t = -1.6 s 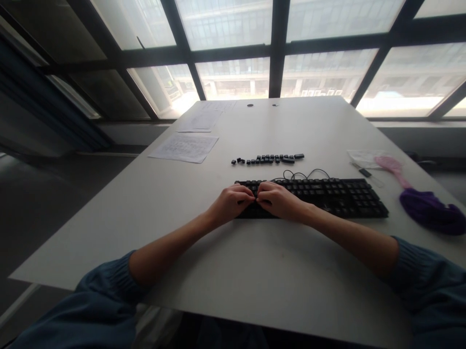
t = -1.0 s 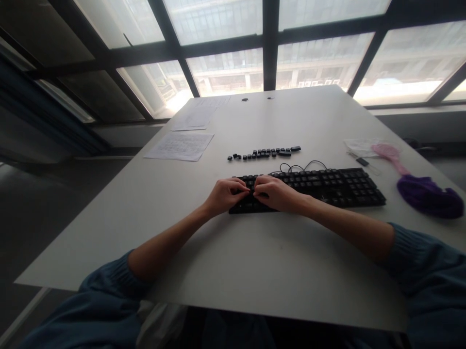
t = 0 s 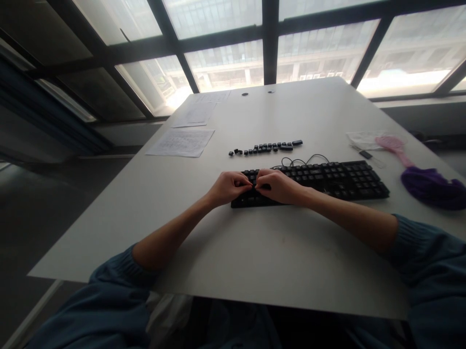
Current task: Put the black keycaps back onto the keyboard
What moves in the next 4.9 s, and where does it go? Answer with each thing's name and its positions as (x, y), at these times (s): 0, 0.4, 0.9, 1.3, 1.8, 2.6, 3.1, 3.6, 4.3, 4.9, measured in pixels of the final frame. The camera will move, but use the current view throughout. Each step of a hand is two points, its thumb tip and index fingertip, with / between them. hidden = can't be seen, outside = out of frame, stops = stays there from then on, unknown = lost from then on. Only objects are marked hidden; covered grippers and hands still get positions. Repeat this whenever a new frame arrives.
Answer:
small black keycap: (256, 147) (256, 147) (256, 147) (256, 147) (256, 147) (256, 147) (256, 147) (255, 146) (262, 184) (263, 187)
small black keycap: (261, 146) (261, 146) (261, 146) (261, 146) (261, 146) (261, 146) (261, 146) (259, 145) (266, 183) (267, 187)
left hand: (252, 187)/(253, 188) (250, 187)/(251, 187) (252, 188)/(254, 188) (253, 189)/(254, 192) (253, 189)/(254, 194) (249, 183)/(251, 185) (252, 145)/(253, 143) (255, 147)/(257, 146) (262, 185)/(264, 184) (263, 187)/(265, 190)
right hand: (259, 189)/(259, 193) (259, 188)/(259, 193) (259, 189)/(259, 193) (260, 188)/(260, 194) (259, 188)/(259, 194) (259, 185)/(257, 188) (267, 141)/(264, 143) (262, 143)/(259, 146) (269, 184)/(267, 189) (269, 187)/(268, 193)

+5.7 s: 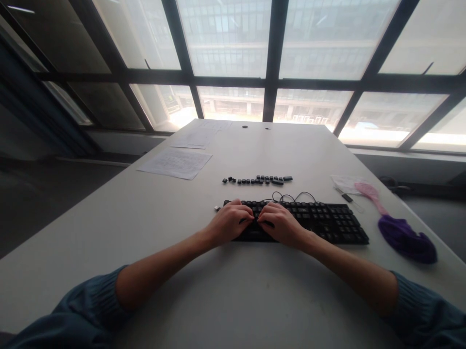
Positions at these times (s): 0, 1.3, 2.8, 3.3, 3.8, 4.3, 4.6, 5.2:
small black keycap: (258, 177) (258, 177) (258, 177) (258, 177) (258, 176) (257, 170) (261, 201) (266, 221)
small black keycap: (262, 177) (262, 177) (262, 177) (262, 177) (263, 176) (265, 170) (271, 203) (270, 221)
left hand: (253, 220)/(255, 223) (253, 220)/(256, 221) (254, 217)/(255, 220) (238, 176)/(240, 174) (257, 176)/(259, 176) (258, 171)/(259, 170) (263, 204)/(263, 203) (268, 222)/(268, 224)
right hand: (260, 221)/(259, 227) (260, 222)/(261, 227) (261, 221)/(260, 224) (271, 188)/(268, 189) (264, 176)/(262, 177) (266, 170)/(264, 173) (272, 204)/(271, 207) (272, 222)/(271, 228)

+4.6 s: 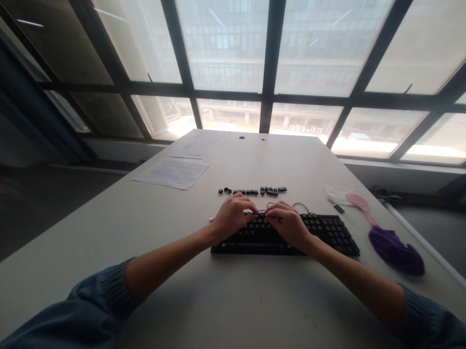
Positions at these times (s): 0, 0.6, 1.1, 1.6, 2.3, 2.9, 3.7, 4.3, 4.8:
small black keycap: (256, 213) (261, 234) (262, 234) (262, 233) (262, 232) (261, 232) (262, 232) (262, 234) hidden
small black keycap: (266, 215) (265, 234) (266, 234) (266, 233) (266, 232) (266, 232) (265, 232) (266, 234) hidden
left hand: (258, 215)/(258, 215) (263, 235)/(263, 236) (263, 235)/(263, 237) (262, 234)/(262, 236) (261, 233)/(262, 236) (261, 232)/(261, 237) (262, 233)/(261, 237) (262, 234)/(258, 239) (260, 228)/(263, 229)
right hand: (267, 216)/(266, 219) (267, 234)/(265, 240) (267, 234)/(269, 244) (266, 233)/(268, 240) (267, 231)/(268, 235) (269, 229)/(269, 235) (267, 232)/(268, 240) (267, 234)/(270, 240) (269, 229)/(267, 233)

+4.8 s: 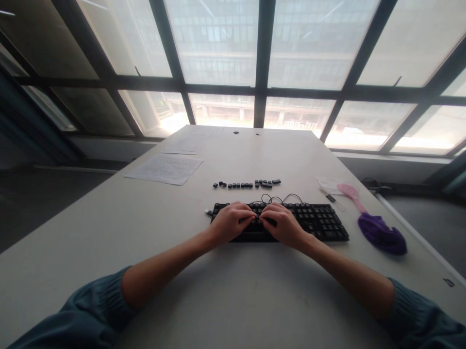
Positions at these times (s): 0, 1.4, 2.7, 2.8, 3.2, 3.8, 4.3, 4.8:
small black keycap: (257, 181) (254, 179) (266, 222) (266, 222) (266, 223) (266, 223) (267, 224) hidden
small black keycap: (261, 181) (258, 179) (272, 221) (272, 221) (272, 221) (271, 223) (271, 224) hidden
left hand: (253, 218)/(256, 220) (255, 180)/(257, 181) (266, 224)/(267, 225) (267, 224)/(268, 226) (268, 225)/(268, 226) (267, 223)/(263, 227) (267, 225)/(262, 229) (265, 220)/(263, 224)
right hand: (262, 220)/(260, 223) (259, 179)/(259, 179) (272, 222)/(269, 227) (272, 222)/(269, 227) (272, 222)/(270, 228) (269, 225)/(275, 230) (270, 224)/(275, 230) (272, 222)/(274, 227)

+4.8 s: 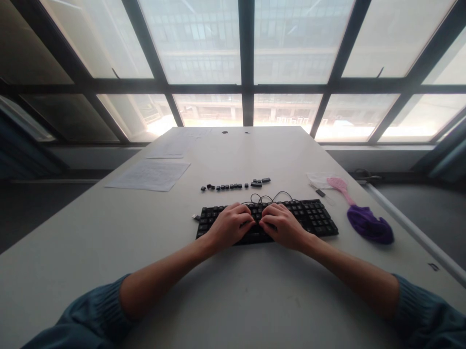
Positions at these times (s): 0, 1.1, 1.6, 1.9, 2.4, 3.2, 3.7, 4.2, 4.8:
small black keycap: (255, 180) (254, 178) (258, 189) (265, 218) (266, 220) (267, 220) (267, 221) (267, 223) hidden
small black keycap: (259, 180) (258, 178) (268, 189) (270, 217) (271, 220) (271, 220) (271, 220) (272, 222) hidden
left hand: (254, 222)/(252, 226) (254, 180)/(257, 180) (258, 192)/(262, 192) (263, 221)/(268, 221) (265, 223)/(269, 224) (268, 225)/(269, 224) (267, 223)/(266, 225) (267, 224)/(264, 227) (262, 213)/(264, 216)
right hand: (261, 222)/(264, 228) (260, 180)/(257, 182) (271, 191)/(267, 192) (275, 220)/(270, 223) (275, 222)/(272, 227) (275, 223)/(272, 226) (276, 221)/(273, 225) (273, 224)/(277, 229) (274, 183)/(271, 182)

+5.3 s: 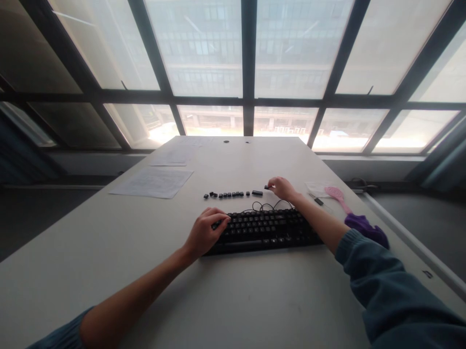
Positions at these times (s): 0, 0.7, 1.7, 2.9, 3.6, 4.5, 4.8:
wide black keycap: (268, 187) (285, 225) (287, 224) (286, 223) (285, 227) hidden hidden
left hand: (229, 219)/(230, 222) (216, 223)/(221, 222) (218, 222)/(222, 222) (219, 222)/(222, 222) (218, 221)/(222, 222) (206, 208)/(209, 206) (204, 196)/(204, 192)
right hand: (270, 188)/(269, 189) (288, 228)/(285, 233) (287, 225)/(284, 228) (287, 224)/(284, 224) (286, 228)/(286, 234) (301, 204)/(293, 208) (248, 194)/(242, 196)

